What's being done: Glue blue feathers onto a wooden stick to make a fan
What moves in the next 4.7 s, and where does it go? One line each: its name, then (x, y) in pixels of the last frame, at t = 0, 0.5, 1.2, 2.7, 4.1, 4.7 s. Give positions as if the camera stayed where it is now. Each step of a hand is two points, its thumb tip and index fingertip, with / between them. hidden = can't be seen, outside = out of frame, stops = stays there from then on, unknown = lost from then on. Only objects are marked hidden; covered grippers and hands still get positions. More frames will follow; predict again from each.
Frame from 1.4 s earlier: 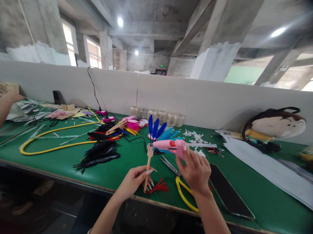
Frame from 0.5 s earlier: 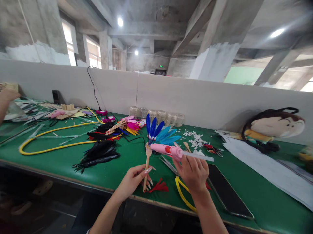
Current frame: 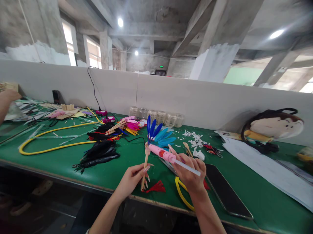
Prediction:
blue feather fan with wooden handle: (148, 147) (131, 142) (133, 142) (158, 130) (154, 132) (158, 129)
pink hot glue gun: (164, 155) (181, 142) (178, 152) stops
dark blue feather: hidden hidden hidden hidden (132, 140) (144, 145)
left hand: (148, 168)/(152, 166) (138, 159)/(140, 157) (141, 160)/(143, 161) (122, 133)/(125, 129) (130, 145)/(132, 143) (140, 154)/(138, 157)
right hand: (174, 157)/(172, 155) (177, 148)/(181, 148) (176, 154)/(179, 154) (156, 159)/(155, 167) (156, 156)/(156, 164) (152, 160)/(160, 163)

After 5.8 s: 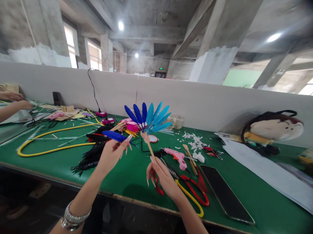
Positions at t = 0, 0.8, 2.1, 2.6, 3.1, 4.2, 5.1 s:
blue feather fan with wooden handle: (146, 135) (140, 138) (139, 140) (139, 142) (140, 142) (142, 139) (145, 150)
dark blue feather: (114, 136) (113, 123) (113, 126) (113, 127) (114, 128) (120, 125) (162, 129)
left hand: (129, 140)/(129, 147) (127, 128)/(126, 135) (128, 130)/(128, 136) (134, 134)/(124, 147) (135, 135)/(130, 146) (146, 160)/(148, 155) (148, 170)/(143, 176)
right hand: (152, 161)/(149, 170) (150, 165)/(151, 173) (151, 165)/(152, 174) (151, 166)/(153, 175) (151, 168)/(156, 176) (152, 164)/(148, 169) (178, 160)/(184, 158)

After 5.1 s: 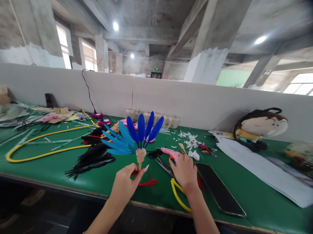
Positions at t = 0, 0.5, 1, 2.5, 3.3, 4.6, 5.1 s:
blue feather fan with wooden handle: (140, 151) (147, 154) (146, 154) (141, 150) stops
pink hot glue gun: (174, 155) (173, 154) (176, 153) (161, 146) (160, 147) stops
dark blue feather: (156, 129) (163, 134) (160, 135) (133, 132) stops
left hand: (143, 170)/(138, 177) (145, 175)/(140, 182) (148, 177)/(142, 184) (142, 171)/(143, 178) stops
right hand: (173, 159)/(178, 156) (171, 158)/(180, 162) (173, 156)/(178, 158) (165, 156)/(169, 148) (165, 156)/(168, 148) (164, 156)/(168, 150) (164, 157)/(168, 151)

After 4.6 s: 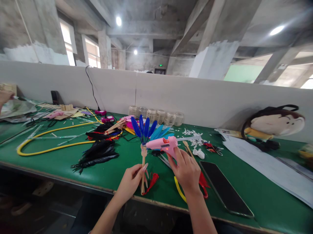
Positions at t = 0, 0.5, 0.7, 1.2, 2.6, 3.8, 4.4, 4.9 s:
blue feather fan with wooden handle: (144, 148) (144, 148) (144, 148) (143, 147) (142, 147) (136, 144) (141, 146) (135, 144)
pink hot glue gun: (165, 145) (165, 145) (165, 146) (164, 146) (165, 145) (180, 146) (177, 151) (177, 151)
dark blue feather: (136, 127) (135, 127) (135, 127) (135, 127) (134, 127) (123, 128) (130, 127) (122, 129)
left hand: (146, 167)/(146, 175) (146, 167)/(146, 175) (146, 167)/(146, 175) (146, 167)/(146, 174) (145, 167)/(144, 175) (140, 162)/(142, 170) (143, 165)/(144, 174) (140, 161)/(141, 169)
right hand: (170, 153)/(173, 147) (170, 154)/(174, 147) (170, 154)/(173, 148) (170, 154)/(173, 148) (170, 153)/(174, 147) (178, 150)/(179, 153) (152, 160)/(150, 150) (157, 160)/(157, 163)

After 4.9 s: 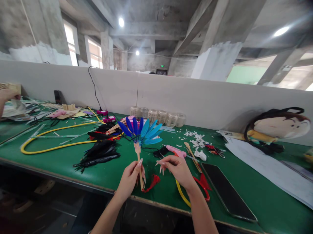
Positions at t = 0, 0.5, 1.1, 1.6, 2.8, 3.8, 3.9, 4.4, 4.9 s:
blue feather fan with wooden handle: (137, 145) (135, 144) (146, 148) (143, 147) (139, 146) (163, 145) stops
dark blue feather: (125, 129) (122, 131) (137, 129) (134, 129) (126, 129) (154, 124) (153, 124) stops
left hand: (142, 162)/(143, 170) (140, 160)/(142, 168) (148, 167)/(147, 176) (145, 164)/(146, 174) (144, 162)/(146, 170) (120, 154)/(122, 150) (105, 148)/(104, 142) (103, 137)/(102, 137) (113, 134)/(113, 132)
right hand: (160, 161)/(159, 164) (166, 155)/(168, 168) (179, 147)/(174, 145) (187, 147)/(185, 149) (163, 166)/(163, 148) (160, 155)/(156, 160) (161, 155)/(157, 161) (159, 156)/(155, 162) (159, 156)/(154, 161)

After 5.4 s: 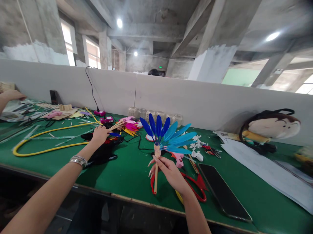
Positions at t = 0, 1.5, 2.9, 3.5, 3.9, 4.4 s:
blue feather fan with wooden handle: (157, 148) (155, 150) (155, 151) stops
dark blue feather: (146, 127) (138, 129) (136, 132) (133, 134) stops
dark blue feather: hidden (126, 136) (132, 139) (131, 142) stops
black feather fan with wooden handle: (93, 135) (100, 133) stops
left hand: (110, 133)/(109, 134) (139, 140)/(135, 152) (146, 146)/(144, 154) (149, 149)/(148, 153) (151, 149)/(150, 153) (150, 154)/(144, 161)
right hand: (156, 158)/(150, 163) (156, 163)/(150, 164) (157, 165)/(152, 169) (155, 165)/(150, 169) (155, 165)/(155, 173) (156, 164)/(154, 171)

